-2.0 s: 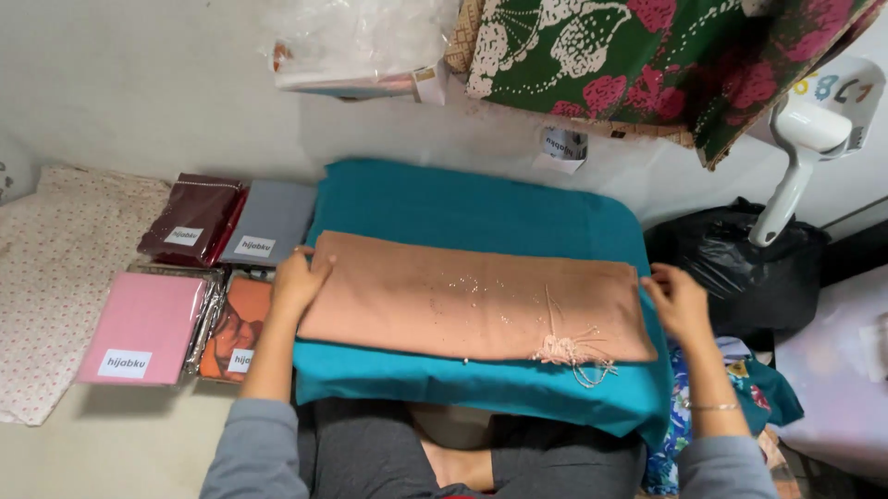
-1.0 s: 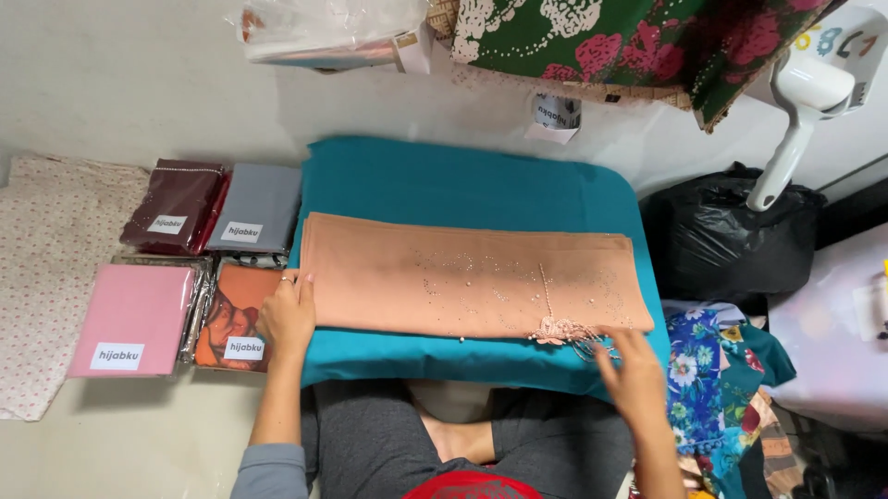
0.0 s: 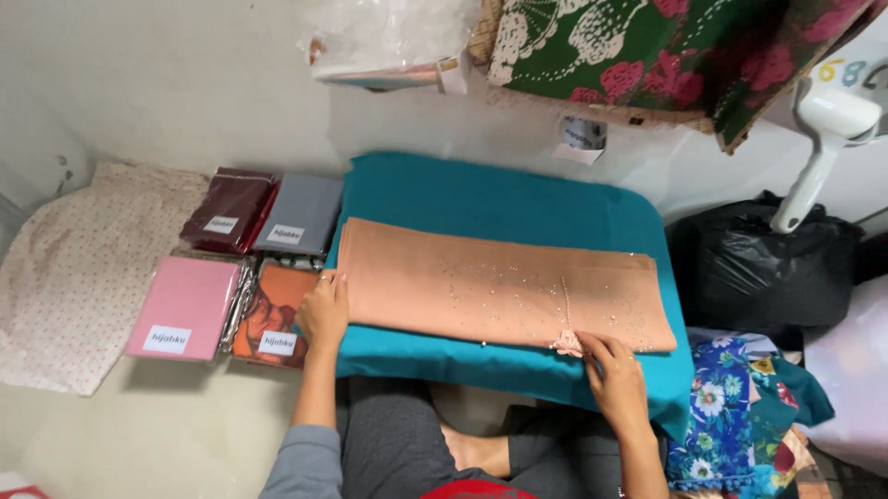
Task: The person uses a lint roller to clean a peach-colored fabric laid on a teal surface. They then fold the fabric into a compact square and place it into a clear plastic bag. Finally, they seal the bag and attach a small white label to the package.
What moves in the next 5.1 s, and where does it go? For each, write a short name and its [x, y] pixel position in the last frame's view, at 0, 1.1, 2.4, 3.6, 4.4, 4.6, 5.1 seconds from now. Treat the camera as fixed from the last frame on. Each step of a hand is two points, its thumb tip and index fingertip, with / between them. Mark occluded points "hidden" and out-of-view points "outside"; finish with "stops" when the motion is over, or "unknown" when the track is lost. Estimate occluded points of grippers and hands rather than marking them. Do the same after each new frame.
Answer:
peach beaded fabric: [502, 288] [582, 301] [590, 303] [651, 288] [528, 324] [522, 320] [515, 313]
left hand: [343, 279]/[335, 279] [629, 330]/[634, 310] [617, 348]/[615, 307] [540, 298]/[580, 265] [484, 311]/[480, 323] [478, 295]/[469, 297] [474, 300]/[455, 283]
right hand: [585, 359]/[580, 334] [698, 307]/[654, 310] [662, 327]/[670, 334] [697, 304]/[707, 313] [574, 327]/[577, 346] [563, 312]/[566, 327] [541, 294]/[558, 265]

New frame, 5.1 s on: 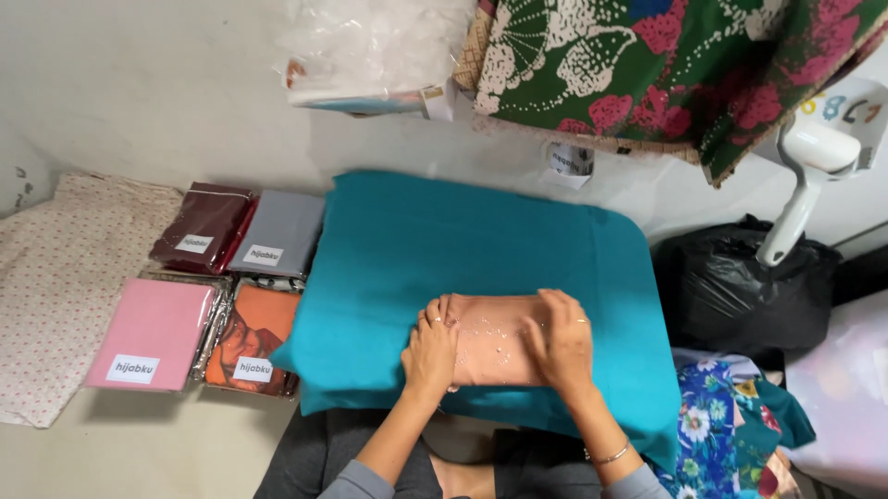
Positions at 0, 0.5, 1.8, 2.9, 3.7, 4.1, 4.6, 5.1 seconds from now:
clear plastic bag: hidden hidden hidden [683, 100] [522, 316] [528, 303] [469, 263] [438, 270]
left hand: [456, 327]/[436, 308] [383, 73]/[375, 28] [446, 13]/outside [448, 28]/outside [519, 310]/[522, 306] [511, 272]/[510, 261] [463, 223]/[470, 216] [497, 335]/[493, 310]
right hand: [523, 321]/[539, 292] [483, 334]/[487, 299] [511, 167]/[506, 151] [742, 214]/[740, 231] [599, 308]/[587, 312] [601, 311]/[591, 302] [562, 277]/[553, 270] [537, 301]/[531, 293]

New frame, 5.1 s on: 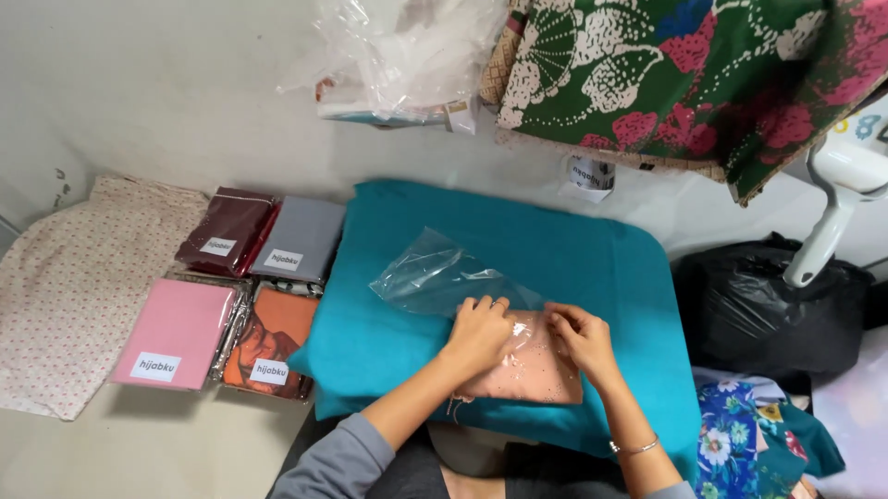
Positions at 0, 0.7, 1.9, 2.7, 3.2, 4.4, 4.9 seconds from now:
peach beaded fabric: [522, 360] [522, 360] [517, 360] [521, 375] [567, 391] [587, 367] [582, 364]
clear plastic bag: [455, 283] [466, 301] [398, 307] stops
left hand: [511, 350]/[508, 324] [489, 293]/[499, 296] [457, 323]/[444, 304] [486, 357]/[469, 359] [551, 376]/[539, 367] [538, 378]/[535, 340] [517, 382]/[514, 353]
right hand: [553, 317]/[547, 309] [515, 300]/[515, 292] [511, 346]/[508, 312] [504, 340]/[502, 331] [564, 382]/[568, 346] [578, 410]/[569, 388] [591, 392]/[588, 387]

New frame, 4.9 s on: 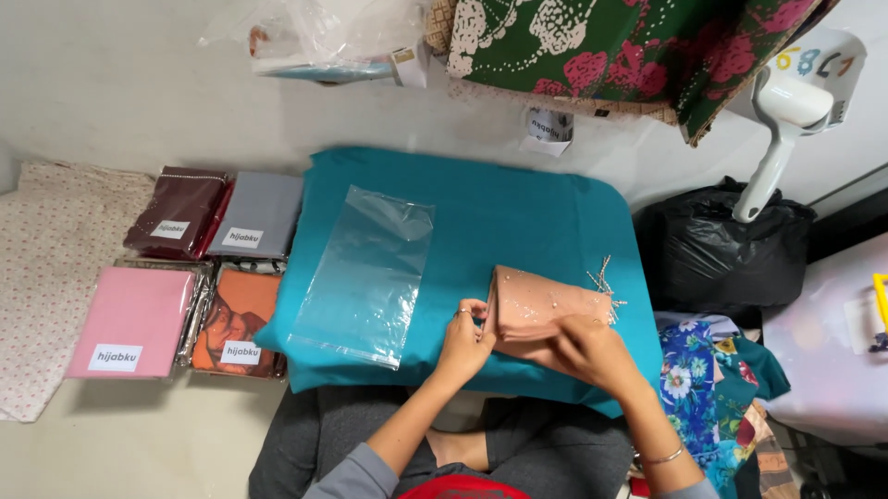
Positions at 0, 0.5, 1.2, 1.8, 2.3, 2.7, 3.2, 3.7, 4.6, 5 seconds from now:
peach beaded fabric: [549, 313] [549, 304] [553, 294] [560, 289] [546, 319] [549, 317] [548, 322] [545, 324] [543, 321] [548, 315]
left hand: [489, 338]/[484, 310] [494, 302]/[490, 306] [520, 264]/[508, 258] [554, 284]/[550, 292] [512, 283]/[513, 287] [516, 299]/[514, 287] [529, 316]/[507, 283] [525, 317]/[500, 279] stops
right hand: [559, 338]/[556, 334] [591, 275]/[589, 270] [594, 244]/[592, 238] [583, 227]/[587, 224] [543, 354]/[542, 346] [590, 362]/[589, 346] [603, 314]/[612, 296] [626, 318]/[622, 289] [640, 309]/[630, 277] [544, 347]/[545, 344]

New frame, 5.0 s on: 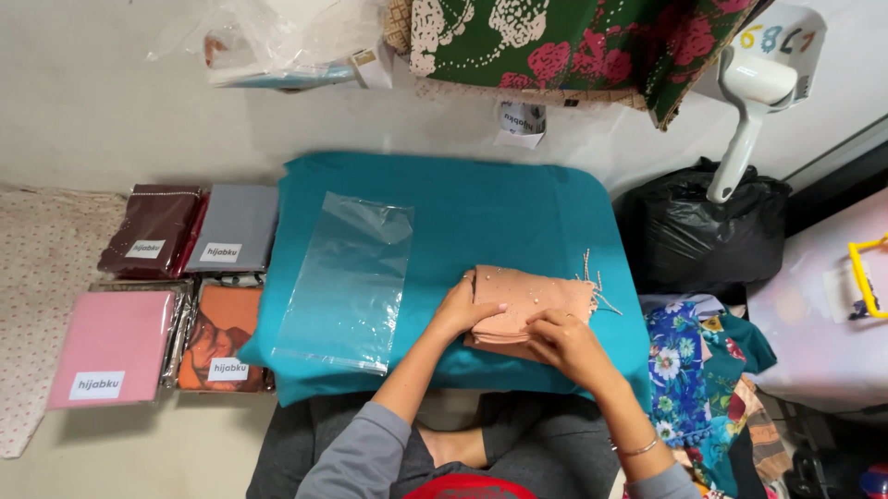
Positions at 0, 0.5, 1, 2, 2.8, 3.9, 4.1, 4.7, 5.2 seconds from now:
peach beaded fabric: [530, 310] [520, 313] [520, 310] [525, 353] [491, 365] [475, 351] [469, 332] [476, 303] [476, 304]
clear plastic bag: [347, 283] [347, 283] [346, 289] [390, 277] [402, 271] [405, 269] [399, 265] [394, 243] [391, 242]
left hand: [506, 309]/[477, 274] [418, 346]/[408, 308] [347, 378]/[349, 352] [417, 339]/[418, 335] [418, 346]/[443, 316] [430, 341]/[383, 325] [413, 318]/[418, 310] [413, 282]/[413, 284] [433, 290]/[396, 275]
right hand: [529, 343]/[529, 340] [539, 371]/[541, 321] [547, 337]/[540, 321] [550, 383]/[550, 367] [510, 387]/[510, 367] [477, 376]/[492, 363] [477, 363]/[488, 350] [446, 340]/[448, 306] [451, 350]/[426, 308]

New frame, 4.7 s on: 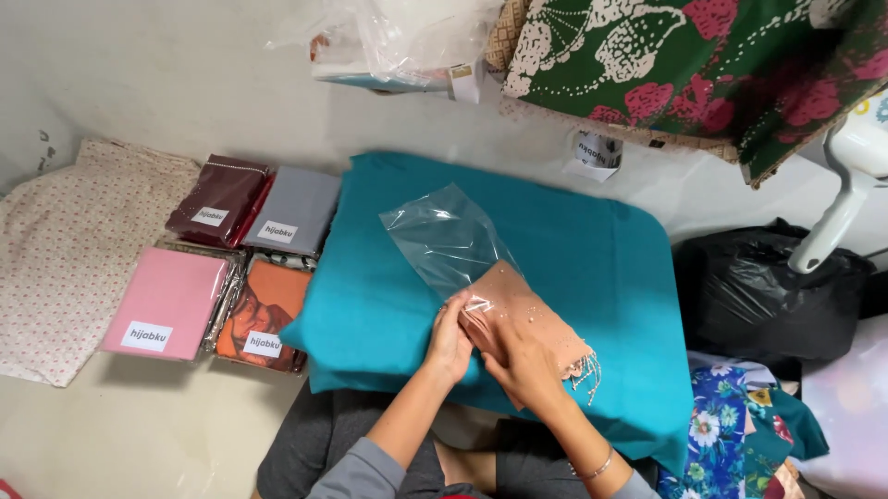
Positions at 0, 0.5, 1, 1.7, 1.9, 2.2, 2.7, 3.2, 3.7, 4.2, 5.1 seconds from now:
peach beaded fabric: [524, 326] [525, 328] [533, 338] [530, 343] [520, 346] [516, 345] [518, 323] [510, 311] [509, 304] [505, 306] [476, 287]
clear plastic bag: [451, 249] [449, 248] [464, 249] [472, 280] [472, 284] [469, 280] [486, 290] [491, 294] [498, 292] [496, 299] [481, 296]
left hand: [464, 292]/[462, 294] [484, 305]/[446, 282] [485, 310]/[480, 300] [499, 330]/[505, 332] [504, 331]/[502, 331] [480, 319]/[497, 316] [516, 347]/[521, 345] [523, 350]/[525, 352] [533, 348]/[529, 349] [537, 370]/[530, 341] [507, 392]/[515, 354]
right hand: [487, 357]/[495, 323] [492, 369]/[474, 322] [584, 365]/[584, 342] [575, 365]/[574, 351] [554, 376]/[554, 361] [562, 374]/[556, 365] [552, 365]/[546, 355] [547, 342]/[548, 339] [540, 342]/[540, 333] [532, 353]/[541, 334] [501, 325]/[508, 311]

